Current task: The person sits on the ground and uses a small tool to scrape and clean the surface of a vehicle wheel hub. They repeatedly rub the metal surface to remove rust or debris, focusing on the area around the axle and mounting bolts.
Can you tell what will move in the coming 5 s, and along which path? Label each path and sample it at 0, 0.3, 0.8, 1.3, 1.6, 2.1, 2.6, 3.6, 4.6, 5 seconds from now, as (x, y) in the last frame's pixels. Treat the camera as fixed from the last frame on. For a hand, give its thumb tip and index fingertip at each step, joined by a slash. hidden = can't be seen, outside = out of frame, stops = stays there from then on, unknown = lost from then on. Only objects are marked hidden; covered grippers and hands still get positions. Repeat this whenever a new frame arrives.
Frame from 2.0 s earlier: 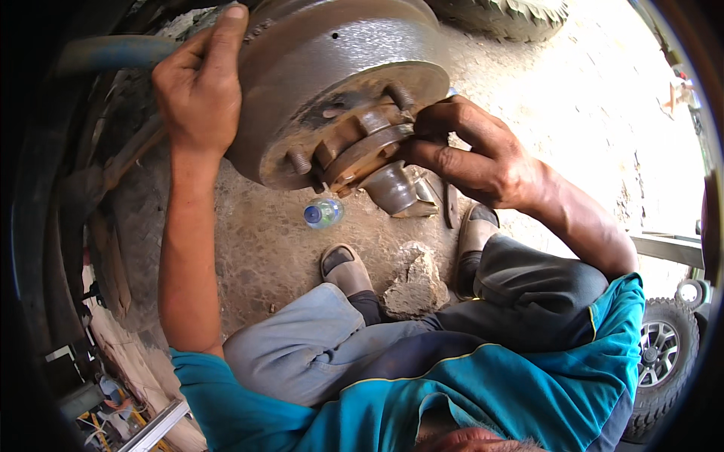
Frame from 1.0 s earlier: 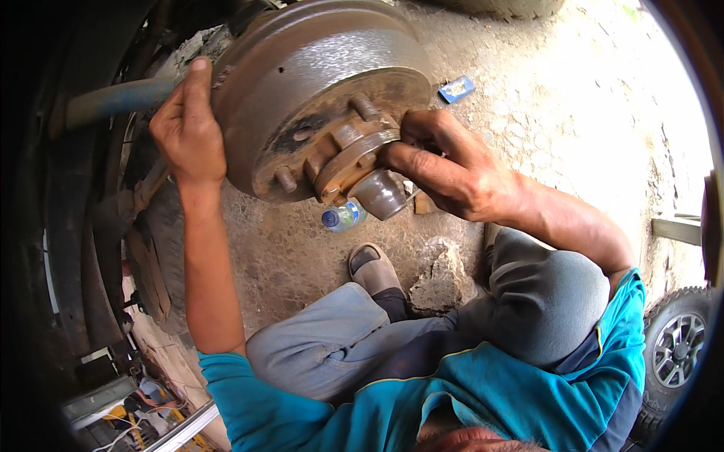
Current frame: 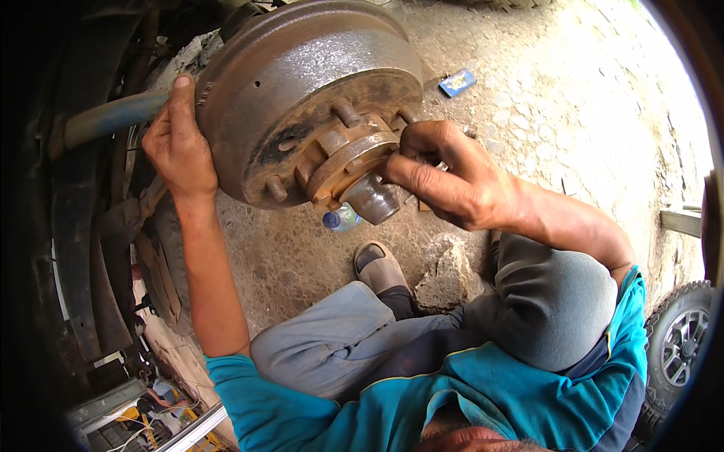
folded brown sandpaper: (390, 172) (388, 160) hidden hidden hidden (396, 160) (389, 162) (372, 166) (375, 167) (363, 184)
left hand: (178, 81)/(194, 73) (184, 77)/(198, 69) (187, 75)/(204, 68) (187, 71)/(205, 67) (189, 72)/(205, 65) (190, 73)/(209, 71) (189, 78)/(200, 70) (180, 82)/(194, 72) (198, 59)/(219, 103) (207, 55)/(219, 108)
right hand: (409, 186)/(382, 162) (408, 179)/(379, 158) (408, 179)/(378, 158) (411, 177)/(380, 158) (412, 177)/(385, 159) (414, 173)/(393, 154) (405, 181)/(377, 161) (401, 182)/(378, 163) (419, 185)/(375, 173) (405, 191)/(366, 182)

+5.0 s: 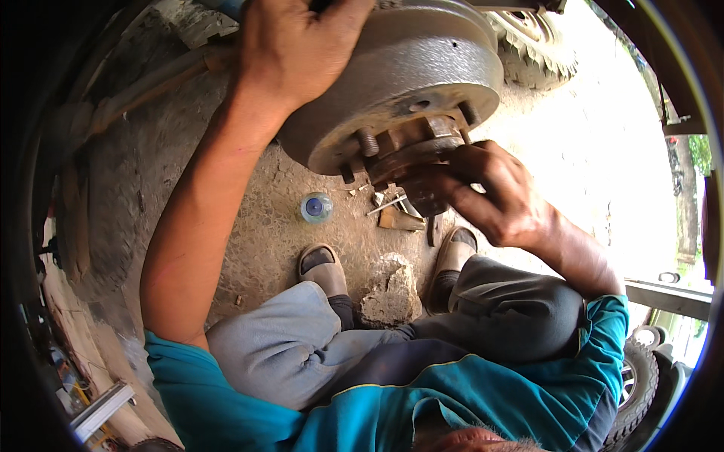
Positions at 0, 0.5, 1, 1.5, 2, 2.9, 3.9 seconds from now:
folded brown sandpaper: (416, 177) (420, 180) (428, 176) (436, 172) (443, 168) hidden (429, 166)
left hand: outside/(325, 28) outside/(335, 21) outside/(331, 29) outside/(321, 22) outside stops
right hand: (449, 196)/(430, 176) (449, 191)/(433, 177) (465, 188)/(445, 169) (450, 182)/(438, 165) (460, 190)/(446, 165) (459, 192)/(444, 168) (447, 182)/(436, 165)

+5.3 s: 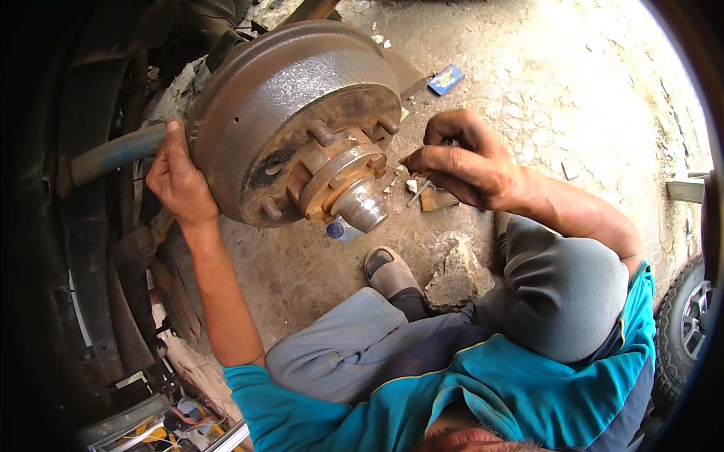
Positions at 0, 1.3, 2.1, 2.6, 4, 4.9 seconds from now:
folded brown sandpaper: (412, 160) (420, 166) (425, 153) (426, 158) (404, 153) (366, 201)
left hand: (168, 129)/(186, 118) (175, 123)/(197, 115) (175, 127)/(188, 114) (178, 125)/(198, 115) (264, 183)/(244, 177) (337, 219)/(337, 198)
right hand: (422, 176)/(408, 162) (420, 178)/(416, 156) (426, 169)/(416, 147) (427, 135)/(420, 149) (406, 164)/(392, 151) (389, 196)/(363, 174)

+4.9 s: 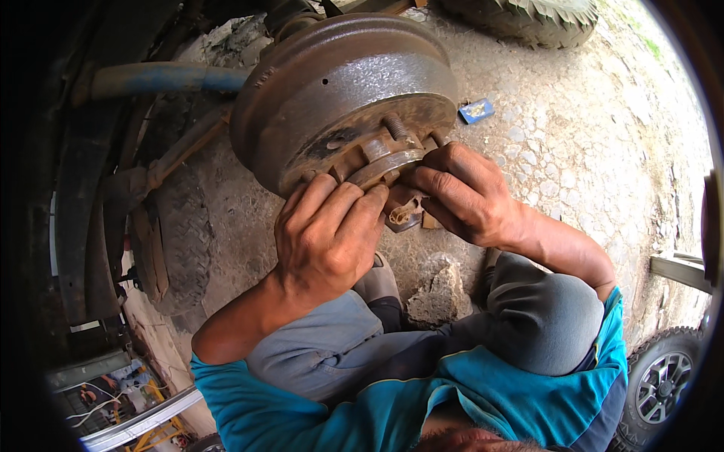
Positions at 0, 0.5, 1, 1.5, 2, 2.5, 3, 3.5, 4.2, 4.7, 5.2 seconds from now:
folded brown sandpaper: (404, 201) (399, 203) (392, 181) (381, 184) (395, 192) (395, 195) (399, 197) (411, 186) (417, 188) (391, 200) (417, 188)
left hand: (369, 211)/(380, 190) (366, 211)/(374, 190) (372, 198)/(367, 191) (360, 196)/(355, 185) (362, 211)/(369, 196) (357, 214)/(370, 191) (366, 217)/(373, 196) (374, 215)/(376, 195) (386, 214)/(390, 194) (362, 222)/(363, 202) (379, 214)/(378, 201)
right hand: (423, 202)/(411, 176) (417, 199)/(408, 172) (414, 186)/(421, 168) (408, 181)/(408, 170) (423, 190)/(423, 182) (427, 191)/(416, 184) (430, 189)/(415, 180) (434, 185)/(417, 172) (440, 187)/(424, 171) (427, 192)/(411, 181) (435, 189)/(420, 175)

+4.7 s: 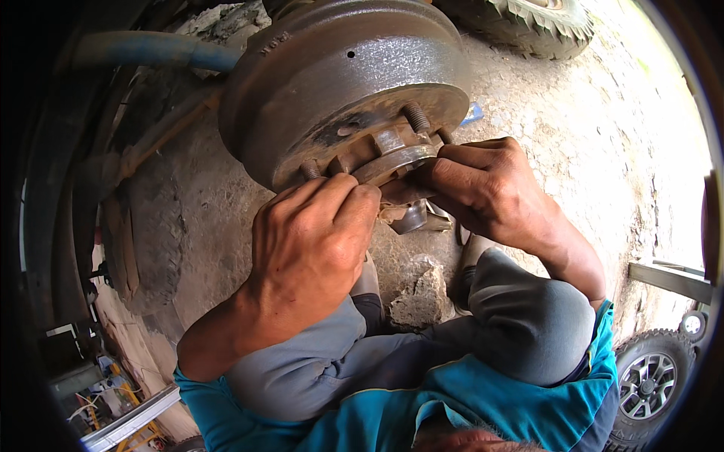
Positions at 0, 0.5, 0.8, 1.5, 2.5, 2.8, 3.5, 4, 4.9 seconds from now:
folded brown sandpaper: (399, 197) (429, 186) (424, 189) (413, 206) (403, 185) (418, 178) (417, 186) (401, 199) (409, 181)
left hand: (367, 219)/(370, 198) (387, 211)/(387, 197) (381, 212)/(390, 192) (385, 229)/(387, 206) (378, 200)/(373, 190) (383, 195)/(381, 190) (384, 203)/(381, 199) (367, 215)/(379, 189) (381, 193)/(377, 191)
right hand: (436, 191)/(420, 178) (444, 188)/(431, 172) (444, 192)/(427, 174) (451, 205)/(441, 180) (426, 184)/(441, 169) (434, 176)/(437, 158) (441, 182)/(432, 166) (438, 202)/(425, 177) (440, 180)/(435, 162)

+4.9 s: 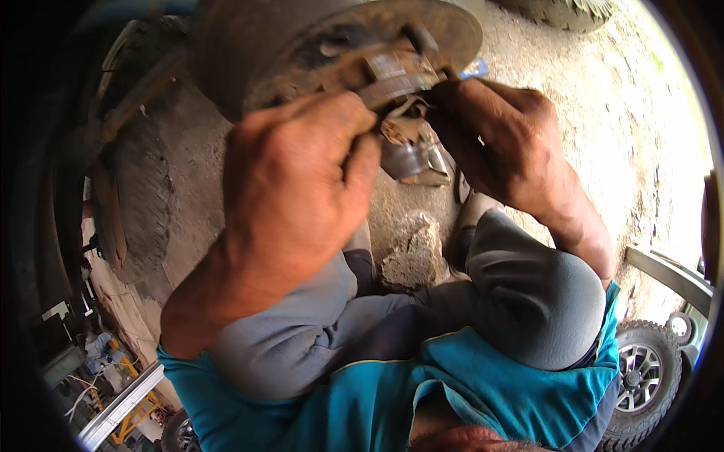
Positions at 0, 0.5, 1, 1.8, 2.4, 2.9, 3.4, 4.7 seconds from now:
folded brown sandpaper: (403, 120) (397, 115) (415, 113) (421, 125) (402, 132) (408, 126) (393, 142) (381, 147)
left hand: (369, 133)/(363, 131) (368, 132)/(368, 138) (367, 126)/(365, 122) (369, 143)/(376, 126) (356, 152)/(365, 138) (365, 148)/(363, 151) (355, 162)/(360, 137) (348, 166)/(347, 147)
right hand: (440, 122)/(434, 100) (443, 118)/(440, 103) (443, 114)/(434, 90) (444, 122)/(433, 103) (441, 130)/(425, 105) (439, 127)/(432, 110) (442, 142)/(427, 118) (437, 158)/(407, 122)

